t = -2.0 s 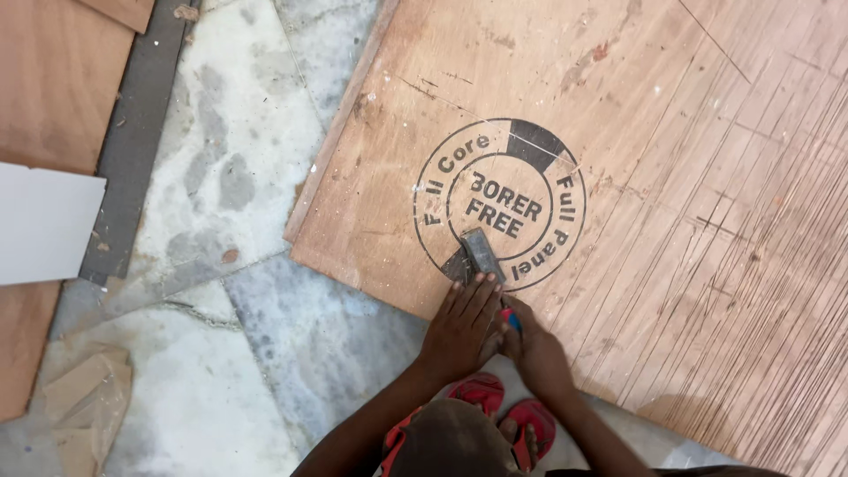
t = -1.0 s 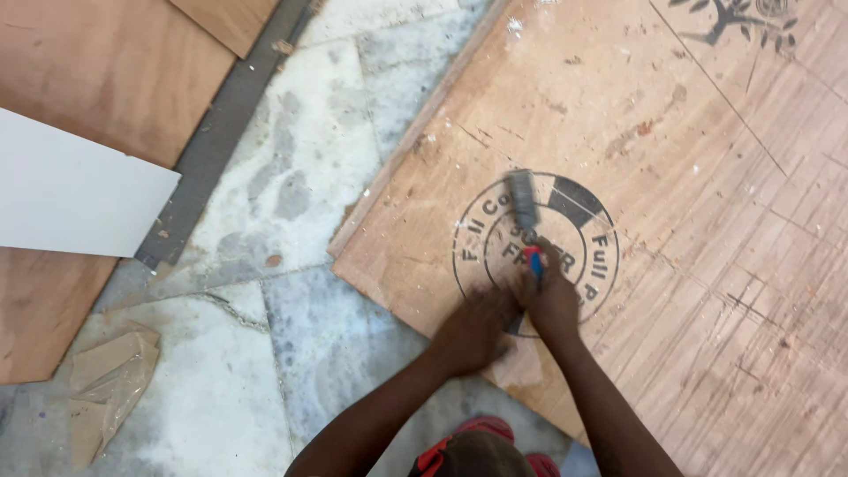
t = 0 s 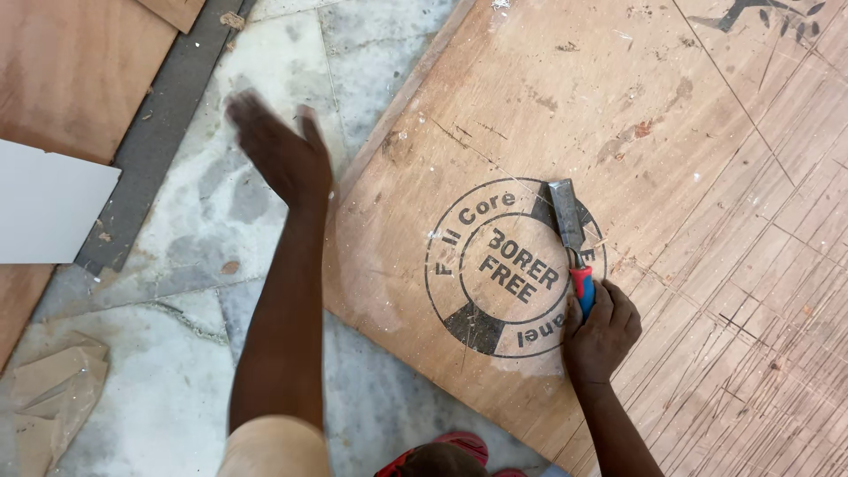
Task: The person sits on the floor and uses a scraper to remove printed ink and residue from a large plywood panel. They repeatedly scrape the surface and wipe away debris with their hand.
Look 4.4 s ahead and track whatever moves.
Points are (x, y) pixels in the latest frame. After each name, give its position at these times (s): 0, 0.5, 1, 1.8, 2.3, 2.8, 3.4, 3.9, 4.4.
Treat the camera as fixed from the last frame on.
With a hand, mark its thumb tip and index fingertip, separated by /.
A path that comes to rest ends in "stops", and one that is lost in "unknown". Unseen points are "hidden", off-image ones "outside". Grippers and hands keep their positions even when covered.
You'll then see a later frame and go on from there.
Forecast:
chisel scraper with red and blue handle: (576, 254) (575, 258) (571, 258) (571, 257) (564, 256) (638, 220) (700, 227) (558, 305) (566, 291)
left hand: (345, 125)/(287, 92) (395, 201)/(369, 167) (486, 368)/(509, 318) (436, 102)/(406, 50) (454, 133)/(470, 77) (451, 111)/(471, 61) (445, 103)/(467, 47) (453, 99)/(475, 48) (586, 138)/(605, 126)
right hand: (573, 296)/(599, 281) (574, 301)/(597, 288) (573, 302)/(597, 288) (574, 302)/(599, 286) (568, 303)/(594, 285) (636, 274)/(659, 271) (665, 262)/(682, 275) (517, 335)/(548, 333) (523, 315)/(556, 312)

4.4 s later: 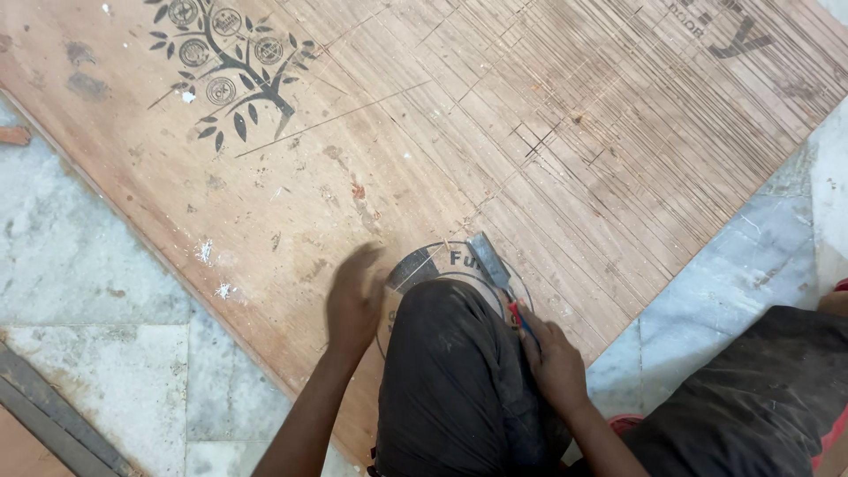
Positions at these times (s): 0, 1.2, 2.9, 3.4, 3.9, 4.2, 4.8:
chisel scraper with red and blue handle: (505, 288) (471, 229) (386, 303) (391, 309) (383, 310) (372, 306) (381, 316)
left hand: (385, 275)/(379, 255) (468, 259)/(478, 227) (403, 312)/(401, 299) (399, 305)/(400, 293) (386, 300)/(390, 293) (376, 300)/(380, 295) (380, 303)/(380, 299)
right hand: (521, 329)/(522, 299) (487, 272)/(490, 239) (386, 344)/(376, 311) unknown

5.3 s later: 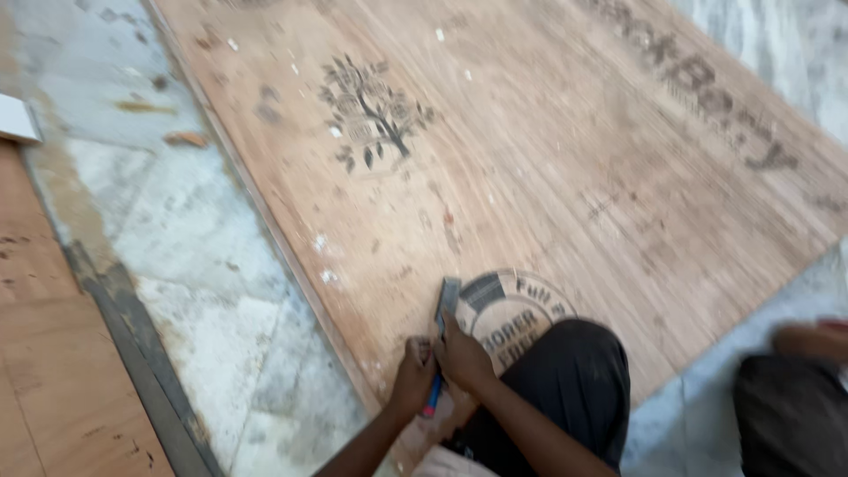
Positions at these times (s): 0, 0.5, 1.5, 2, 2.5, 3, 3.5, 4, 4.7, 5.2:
chisel scraper with red and blue handle: (440, 344) (447, 339) (457, 303) (458, 302) (463, 307) (466, 307) (485, 283) (507, 285) (496, 281) (495, 284)
left hand: (434, 351)/(431, 349) (439, 346)/(436, 325) (450, 323)/(446, 310) (458, 310)/(448, 296) (461, 316)/(450, 304) (464, 321)/(463, 313) (490, 288)/(498, 287) (503, 297)/(514, 302) (464, 284)/(471, 267) (445, 280)/(465, 263)
right hand: (437, 345)/(450, 309) (437, 329)/(450, 294) (447, 305)/(456, 272) (449, 297)/(456, 264) (450, 301)/(454, 268) (456, 307)/(457, 280) (494, 304)/(492, 277) (532, 311)/(521, 283) (522, 313)/(513, 287) (515, 304)/(507, 281)

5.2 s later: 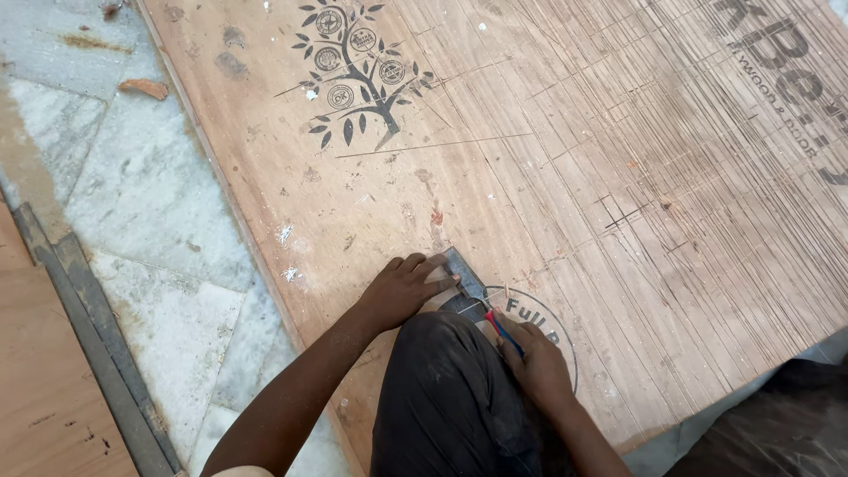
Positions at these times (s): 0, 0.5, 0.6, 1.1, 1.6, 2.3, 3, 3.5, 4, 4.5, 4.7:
chisel scraper with red and blue handle: (482, 302) (484, 281) (481, 290) (483, 291) (477, 292) (477, 301) (471, 272) (476, 291) (472, 278) (469, 267) (474, 283)
left hand: (427, 287)/(454, 270) (434, 291)/(452, 259) (435, 291)/(450, 258) (435, 290)/(449, 255) (435, 295)/(445, 256) (436, 289)/(444, 252) stops
right hand: (500, 331)/(496, 302) (501, 329)/(499, 300) (499, 329)/(497, 298) (497, 325)/(494, 294) (495, 324)/(490, 294) (490, 322)/(487, 293) (489, 322)/(488, 294) (487, 317)/(485, 289) stops

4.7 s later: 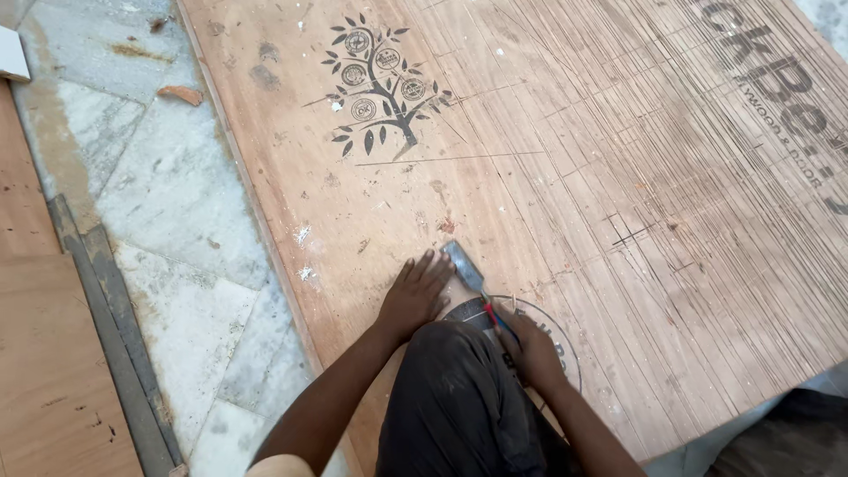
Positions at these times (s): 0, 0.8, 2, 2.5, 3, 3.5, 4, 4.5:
chisel scraper with red and blue handle: (481, 294) (481, 296) (479, 295) (461, 257) (466, 281) (457, 254) (452, 229) (465, 236)
left hand: (447, 298)/(449, 261) (447, 299)/(450, 263) (444, 295)/(442, 258) (439, 280)/(434, 242) (443, 281)/(435, 242) (441, 278)/(433, 239) (441, 242)/(427, 206) (455, 240)/(445, 202)
right hand: (494, 325)/(493, 299) (494, 330)/(494, 300) (492, 318)/(488, 289) (480, 302)/(476, 275) (475, 299)/(472, 271) (474, 293)/(472, 268) (467, 262)/(466, 237) (472, 258)/(475, 231)

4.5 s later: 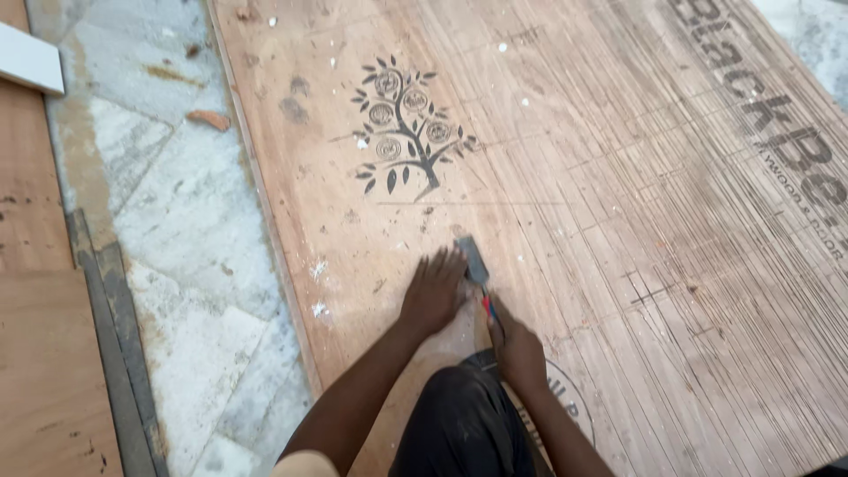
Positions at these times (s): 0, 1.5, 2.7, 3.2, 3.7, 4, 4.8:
chisel scraper with red and blue handle: (481, 290) (492, 256) (473, 247) (463, 248) (460, 234) (460, 227) (460, 227)
left hand: (470, 292)/(463, 254) (490, 264)/(479, 228) (467, 253)/(454, 220) (460, 240)/(446, 208) (458, 233)/(444, 203) (458, 233)/(445, 203) (459, 225)/(443, 197)
right hand: (488, 314)/(492, 287) (501, 287)/(510, 264) (480, 275)/(488, 250) (468, 266)/(477, 243) (465, 259)/(475, 238) stops

